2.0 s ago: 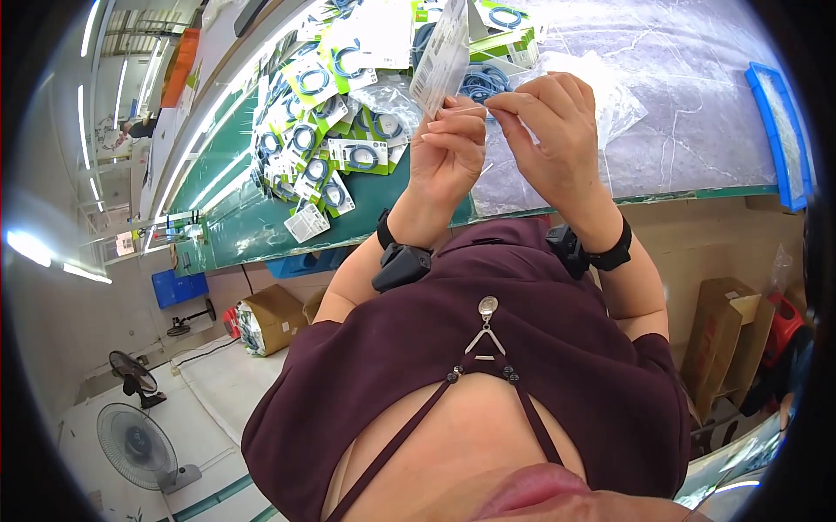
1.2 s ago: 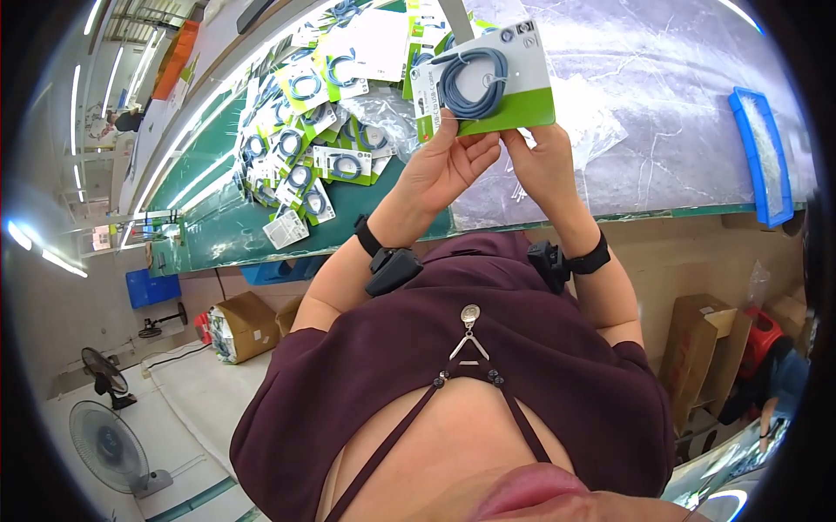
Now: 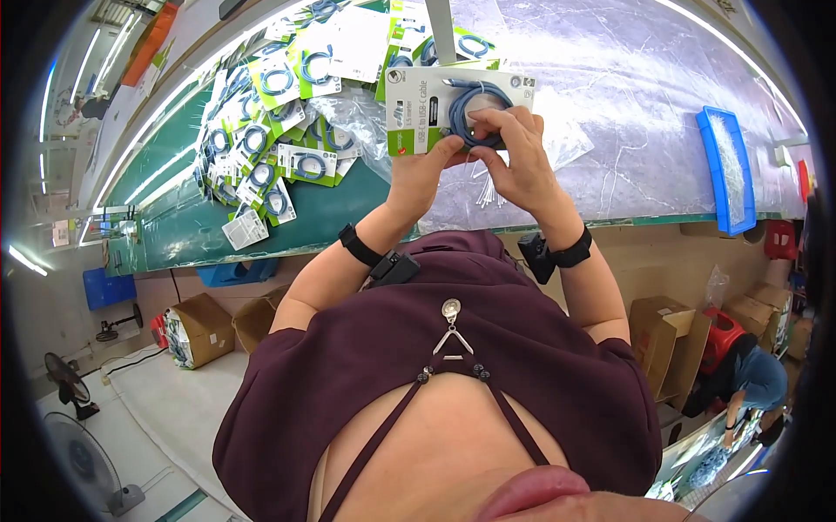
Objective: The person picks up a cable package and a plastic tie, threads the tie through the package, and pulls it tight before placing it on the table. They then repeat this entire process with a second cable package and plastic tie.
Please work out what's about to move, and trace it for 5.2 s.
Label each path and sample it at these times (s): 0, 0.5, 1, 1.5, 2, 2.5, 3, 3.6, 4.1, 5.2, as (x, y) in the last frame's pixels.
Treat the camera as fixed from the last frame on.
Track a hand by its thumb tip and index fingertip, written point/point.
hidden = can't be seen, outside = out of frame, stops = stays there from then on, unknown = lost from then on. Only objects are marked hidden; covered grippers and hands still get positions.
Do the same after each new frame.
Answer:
blue USB cable on green and white card: (460, 110) (462, 91) (499, 151) (530, 161) (528, 151) (488, 78) (474, 66) (501, 125) (510, 142) (460, 82)
white plastic zip tie: hidden hidden hidden hidden hidden (519, 92) (501, 89) hidden hidden (487, 108)
left hand: (456, 132)/(454, 110) (454, 122)/(454, 104) (477, 156)/(472, 122) (478, 144)/(495, 120) (489, 140)/(493, 111) (479, 118)/(471, 90) (466, 103)/(455, 75) (485, 137)/(487, 111) (473, 139)/(475, 112) (463, 123)/(453, 90)
right hand: (484, 149)/(478, 117) (486, 146)/(472, 139) (489, 162)/(480, 154) (474, 169)/(480, 148) (487, 157)/(493, 137) (532, 114)/(538, 108) (524, 110)/(525, 96) (516, 132)/(530, 108) (525, 145)/(527, 124) (524, 135)/(514, 115)

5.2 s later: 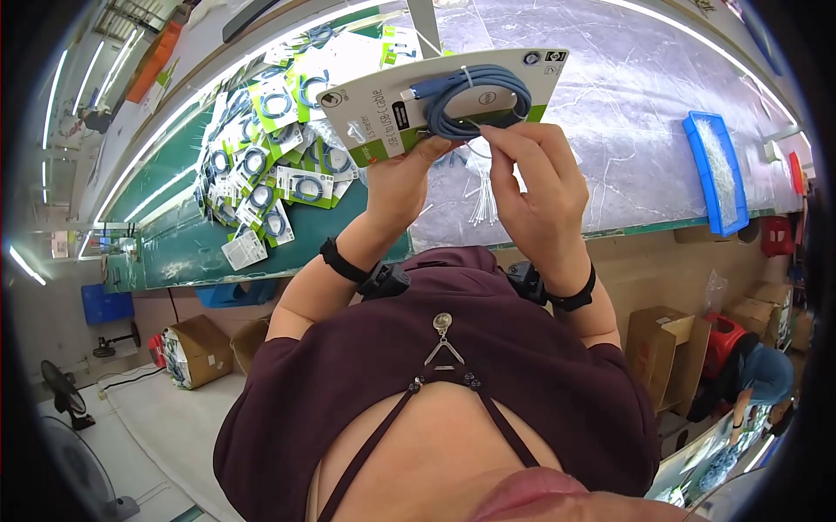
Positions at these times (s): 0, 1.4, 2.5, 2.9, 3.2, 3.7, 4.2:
blue USB cable on green and white card: (444, 102) (466, 160) (496, 181) (496, 177) stops
left hand: (448, 140)/(439, 110) (462, 163)/(449, 130) (463, 174)/(464, 155) (464, 171)/(464, 151) (463, 172)/(460, 150) (466, 170)/(467, 152) (466, 165)/(464, 145)
right hand: (503, 147)/(491, 129) (496, 170)/(492, 150) (493, 184)/(501, 154) (498, 184)/(502, 158) (498, 187)/(499, 161) (496, 183)/(502, 157) (485, 172)/(501, 141)

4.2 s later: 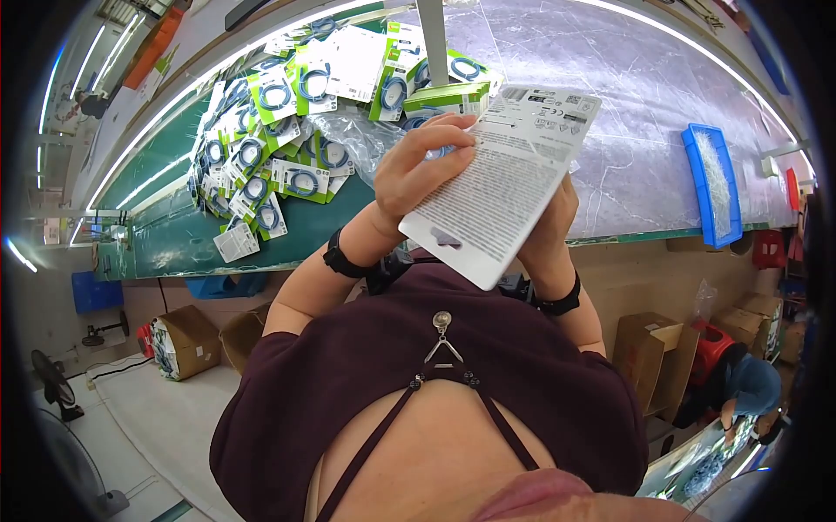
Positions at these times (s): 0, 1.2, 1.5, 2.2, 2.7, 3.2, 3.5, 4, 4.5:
blue USB cable on green and white card: (503, 183) (455, 120) (483, 136) (557, 152) (619, 214) (550, 176) (506, 189) (444, 162) (455, 212)
white plastic zip tie: hidden hidden hidden hidden hidden hidden hidden (433, 205) (426, 240)
left hand: (474, 173)/(474, 152) (455, 159)/(439, 117) (467, 153)/(464, 131) (534, 174)/(538, 147) (602, 220)/(612, 217) (524, 202)/(530, 182) (479, 209)/(479, 188) (407, 187)/(418, 165) (412, 217)/(433, 202)
right hand: (492, 180)/(511, 150) (512, 176)/(513, 157) (546, 198)/(553, 180) (597, 227)/(610, 222) (631, 265)/(653, 264) (567, 255)/(584, 254) (517, 256)/(524, 257) (534, 308)/(550, 306) (439, 245)/(448, 216)

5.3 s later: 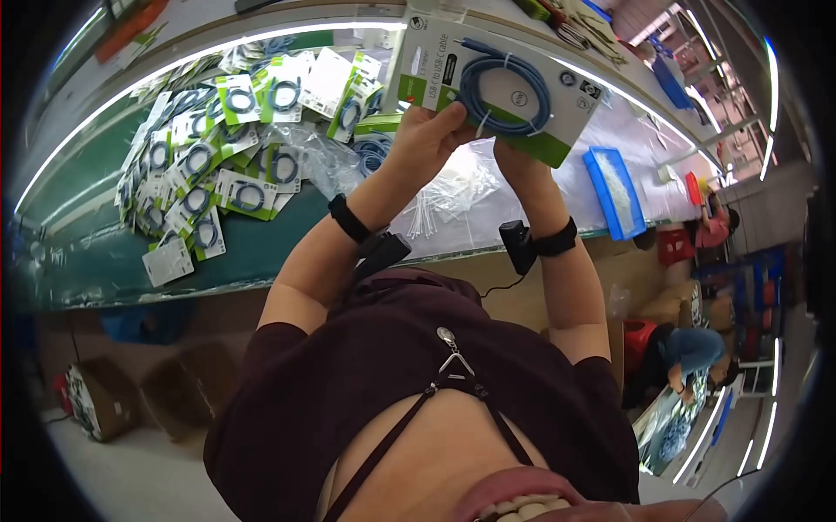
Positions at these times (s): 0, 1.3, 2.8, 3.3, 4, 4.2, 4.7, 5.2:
blue USB cable on green and white card: (496, 89) (437, 93) (436, 146) (444, 130) (429, 145) (405, 144) (324, 192) (417, 139)
white plastic zip tie: (482, 124) (431, 116) hidden hidden hidden hidden hidden hidden
white plastic zip tie: hidden hidden hidden hidden hidden hidden (443, 209) (477, 193)
left hand: (457, 103)/(477, 91) (418, 103)/(428, 99) (426, 154)/(430, 147) (431, 144)/(431, 127) (439, 175)/(439, 163) (407, 162)/(409, 153) (326, 209)/(326, 198) (401, 148)/(419, 153)
right hand: (500, 111)/(502, 88) (461, 106)/(502, 90) (434, 177)/(437, 159) (463, 171)/(466, 161) (454, 166)/(462, 160) (489, 158)/(488, 156) (444, 212)/(447, 210) (488, 198)/(489, 195)

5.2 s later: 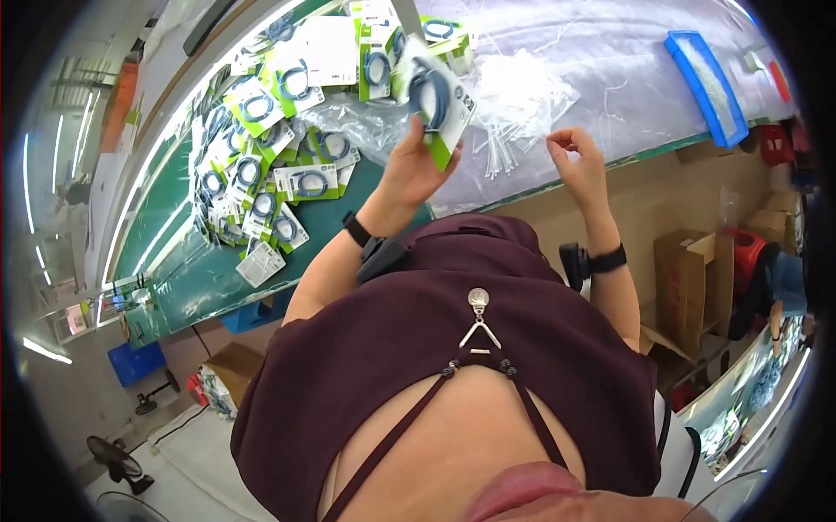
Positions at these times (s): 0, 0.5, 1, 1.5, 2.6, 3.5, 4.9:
blue USB cable on green and white card: (435, 99) (571, 72) (585, 79) (564, 78) (452, 50) (557, 182) (564, 236)
white plastic zip tie: hidden hidden hidden hidden (449, 89) (439, 119) (446, 170)
white plastic zip tie: (538, 137) (607, 139) (603, 136) hidden (512, 104) hidden hidden
left hand: (417, 119)/(445, 115) (545, 98)/(563, 101) (557, 104)/(579, 113) (556, 101)/(573, 99) (483, 95)/(491, 79) (517, 150)/(525, 112) (527, 180)/(561, 171)
right hand: (553, 142)/(554, 137) (636, 160)/(642, 156) (629, 154)/(635, 149) (599, 134)/(607, 113) (528, 117)/(528, 114) (556, 152)/(558, 107) (582, 100)/(535, 71)

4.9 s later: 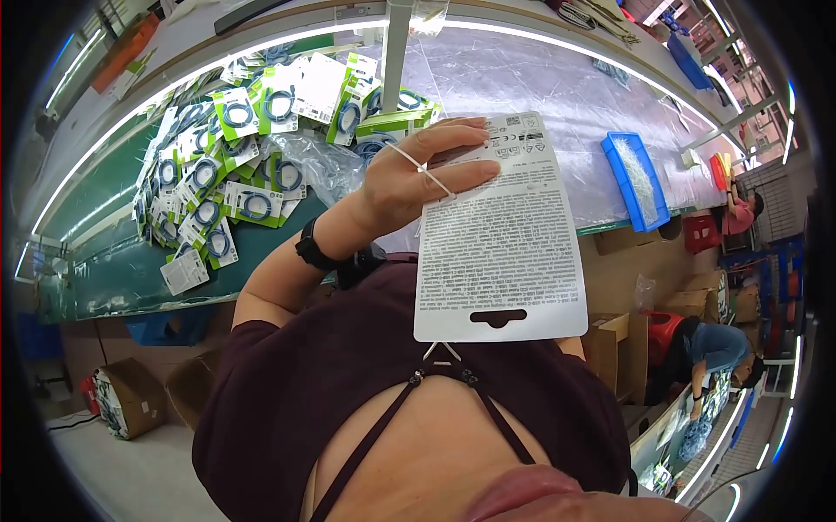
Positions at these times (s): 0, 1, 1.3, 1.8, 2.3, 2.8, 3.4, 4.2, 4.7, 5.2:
blue USB cable on green and white card: (498, 224) (496, 219) (492, 215) (491, 224) (489, 216) (507, 249) (504, 248) (511, 238) (465, 104) (452, 89)
white plastic zip tie: (422, 167) (419, 165) (415, 164) (420, 167) (416, 160) (460, 230) (459, 203) (458, 166) (446, 117) (440, 115)
white plastic zip tie: hidden hidden hidden hidden hidden hidden hidden hidden (493, 148) (481, 131)
left hand: (473, 188)/(500, 172) (468, 187)/(496, 170) (465, 184)/(490, 166) (472, 187)/(495, 168) (475, 190)/(488, 162) (479, 219)/(504, 220) (479, 222)/(502, 220) (482, 196)/(501, 180) (470, 134)/(477, 127) (460, 127)/(465, 119)
right hand: (518, 153)/(488, 131) (506, 138)/(475, 122) (506, 130)/(475, 116) (503, 136)/(471, 122) (499, 136)/(469, 125) (506, 132)/(496, 141) (506, 129)/(496, 147) (499, 185)/(487, 185) (508, 167)/(521, 162) (498, 149)/(500, 141)

